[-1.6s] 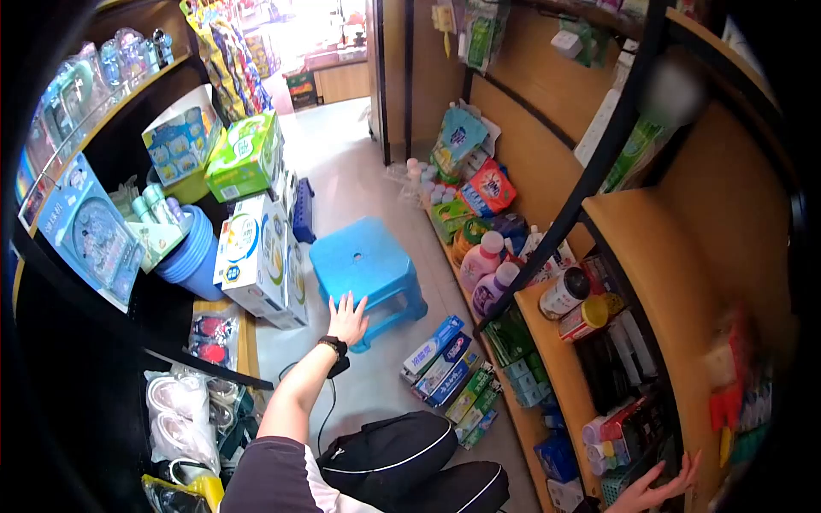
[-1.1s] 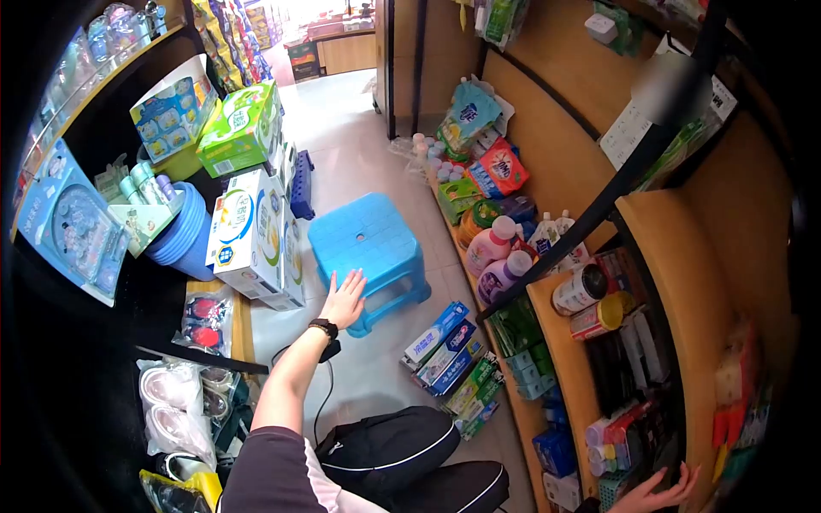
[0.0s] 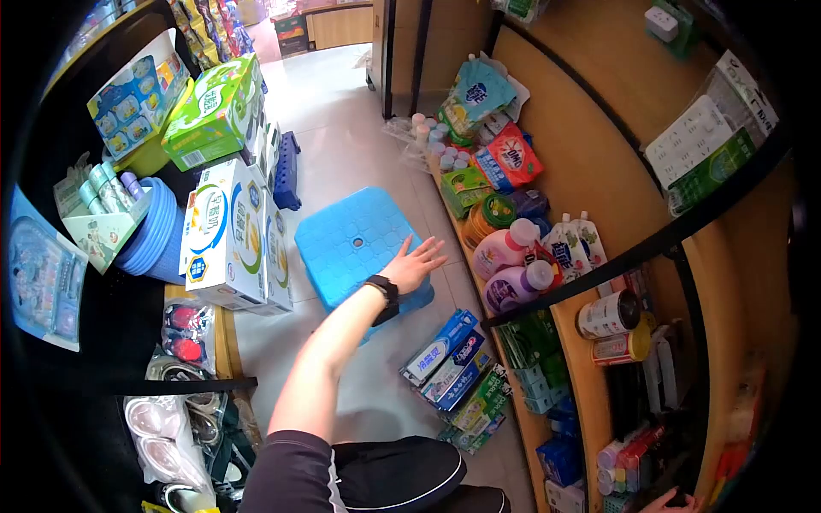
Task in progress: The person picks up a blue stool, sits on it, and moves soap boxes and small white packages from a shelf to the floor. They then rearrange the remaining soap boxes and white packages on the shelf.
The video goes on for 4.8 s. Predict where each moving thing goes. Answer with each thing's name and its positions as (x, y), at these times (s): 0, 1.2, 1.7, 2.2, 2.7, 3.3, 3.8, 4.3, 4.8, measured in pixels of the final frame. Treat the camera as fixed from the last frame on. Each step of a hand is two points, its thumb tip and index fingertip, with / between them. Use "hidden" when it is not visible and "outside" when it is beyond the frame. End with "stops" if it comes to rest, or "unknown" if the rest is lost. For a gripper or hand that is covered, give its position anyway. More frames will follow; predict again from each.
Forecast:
blue plastic stool: (363, 254) (359, 300) (360, 301) (356, 315) (356, 321) (364, 298) (371, 267) (340, 341) (307, 433)
left hand: (427, 275)/(444, 258) (367, 272)/(351, 237) (412, 290)/(402, 259) (411, 333)/(407, 294) (342, 310)/(315, 292) (305, 302)/(316, 295) (299, 284)/(319, 275) (240, 392)/(256, 371) (231, 471)/(243, 456)
right hand: (684, 479)/(690, 493) (683, 489)/(689, 496) (683, 493)/(692, 494) (675, 506)/(682, 499) (679, 498)/(682, 496) (686, 491)/(682, 498) (692, 497)/(689, 502) (687, 497)/(684, 504) (681, 492)/(688, 499)

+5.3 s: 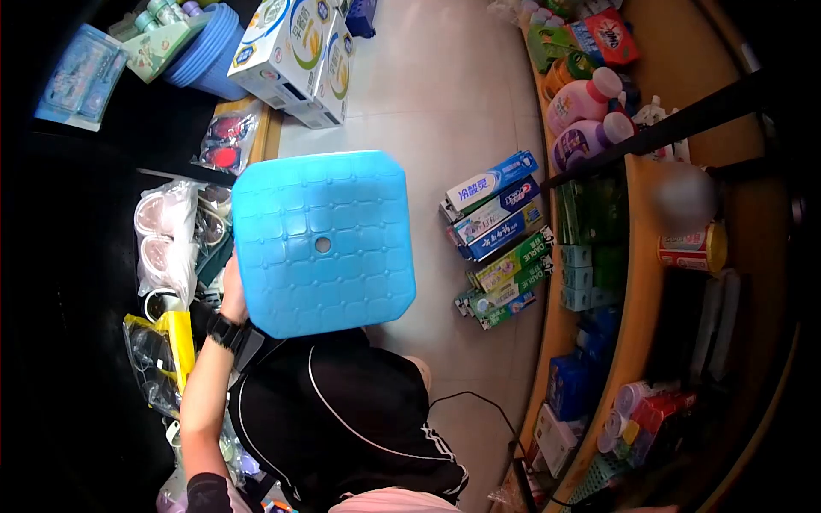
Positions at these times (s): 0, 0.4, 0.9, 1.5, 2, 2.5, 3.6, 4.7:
blue plastic stool: (323, 244) (336, 258) (330, 265) (341, 330) (428, 329) stops
left hand: (242, 245)/(261, 243) (277, 267)/(291, 264) (303, 288)/(278, 252) (312, 381)/(286, 343) unknown
right hand: (673, 512)/outside (674, 512)/outside (655, 511)/(666, 508) outside/(652, 512) outside unknown

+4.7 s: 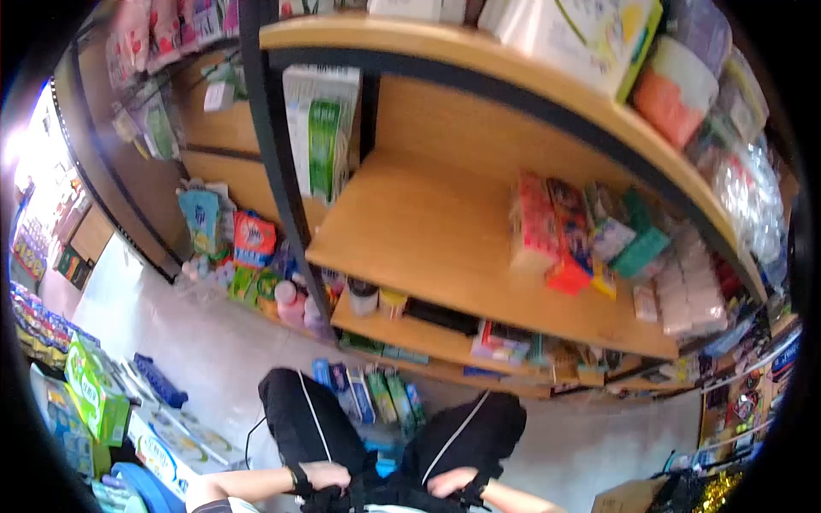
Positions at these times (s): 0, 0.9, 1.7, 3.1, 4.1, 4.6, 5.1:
pink soap pack stack: (534, 244) (534, 244) (534, 244) (534, 244) (522, 277) (468, 475) (412, 444)
right hand: (438, 497)/(438, 500) outside (527, 474)/(545, 368) (553, 389)/(551, 387) (523, 430)/(517, 429) (463, 505)/(503, 456) (411, 445)/(420, 424)

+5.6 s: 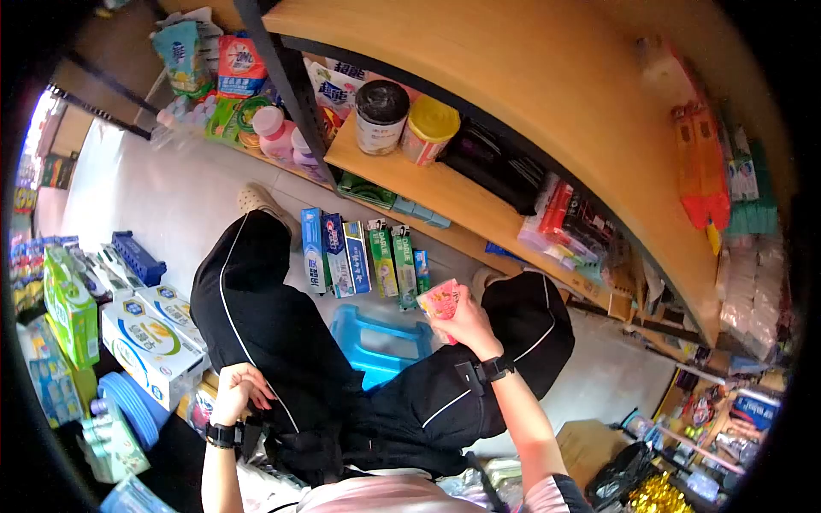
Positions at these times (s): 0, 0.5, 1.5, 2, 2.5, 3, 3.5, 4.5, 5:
pink soap pack stack: (441, 308) (461, 296) hidden hidden (437, 264) stops
pink soap pack stack: (658, 62) (658, 62) (658, 62) (658, 62) (658, 62) (658, 62) (659, 56) (574, 410) (466, 302)
left hand: (248, 388)/(262, 384) (268, 376)/(285, 372) (247, 378)/(258, 367) (248, 377)/(258, 369) (280, 370)/(290, 362) (271, 390)/(293, 383) (249, 401)/(265, 386) (268, 383)/(286, 375) (281, 373)/(297, 369)
right hand: (433, 320)/(457, 292) (453, 302)/(476, 286) (434, 301)/(452, 288) (419, 311)/(437, 299) (450, 269)/(449, 268) (708, 341)/(732, 260) (646, 49)/(656, 30) (556, 468)/(631, 365) (455, 310)/(472, 300)

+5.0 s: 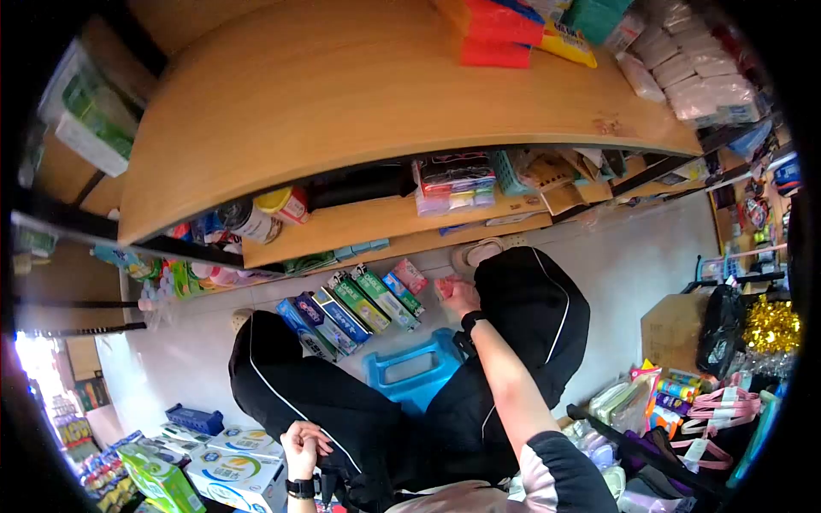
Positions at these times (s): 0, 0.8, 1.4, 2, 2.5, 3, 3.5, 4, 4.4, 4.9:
pink soap pack stack: (448, 290) (424, 301) (420, 305) (425, 298) (432, 304) stops
orange soap pack stack: (496, 29) (496, 29) (496, 29) (496, 29) (496, 29) (465, 8) (479, 29) (484, 32) (455, 86) (441, 375)
right hand: (440, 304)/(453, 285) (431, 296)/(434, 292) (420, 299)/(431, 294) (417, 302)/(412, 298) (540, 116)/(552, 42) (456, 58)/outside (434, 41)/outside (450, 37)/outside (473, 171)/(465, 19) (430, 397)/(443, 358)

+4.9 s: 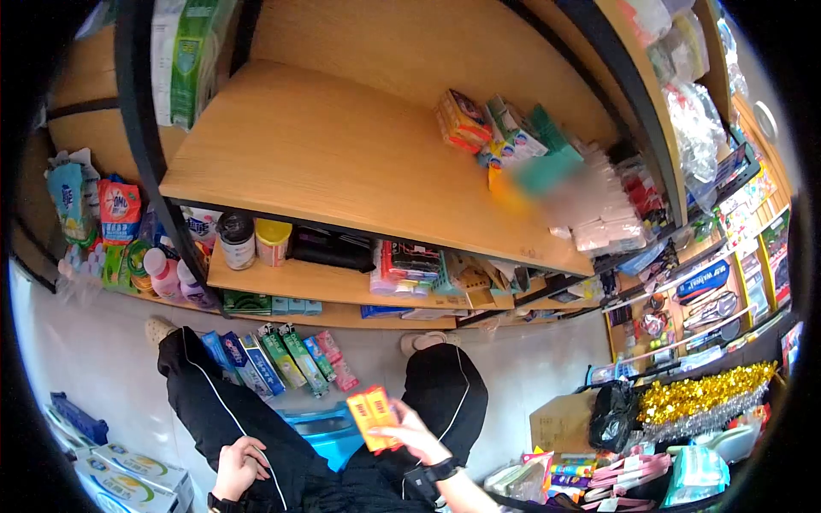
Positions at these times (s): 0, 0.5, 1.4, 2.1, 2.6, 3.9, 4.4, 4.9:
orange soap pack stack: (375, 418) (304, 443) (349, 461) (377, 357) (351, 351) stops
orange soap pack stack: (463, 122) (463, 122) (463, 122) (463, 122) (463, 122) (463, 122) (447, 125) (426, 129)
left hand: (247, 464)/(263, 453) (306, 451)/(287, 400) (341, 454)/(331, 424) (255, 456)/(263, 453) (253, 449)/(260, 445) (249, 452)/(257, 451) unknown
right hand: (371, 431)/(377, 404) (308, 469)/(306, 417) (346, 480)/(338, 437) (364, 361)/(365, 344) (343, 349)/(355, 344) (464, 345)/(443, 313) unknown

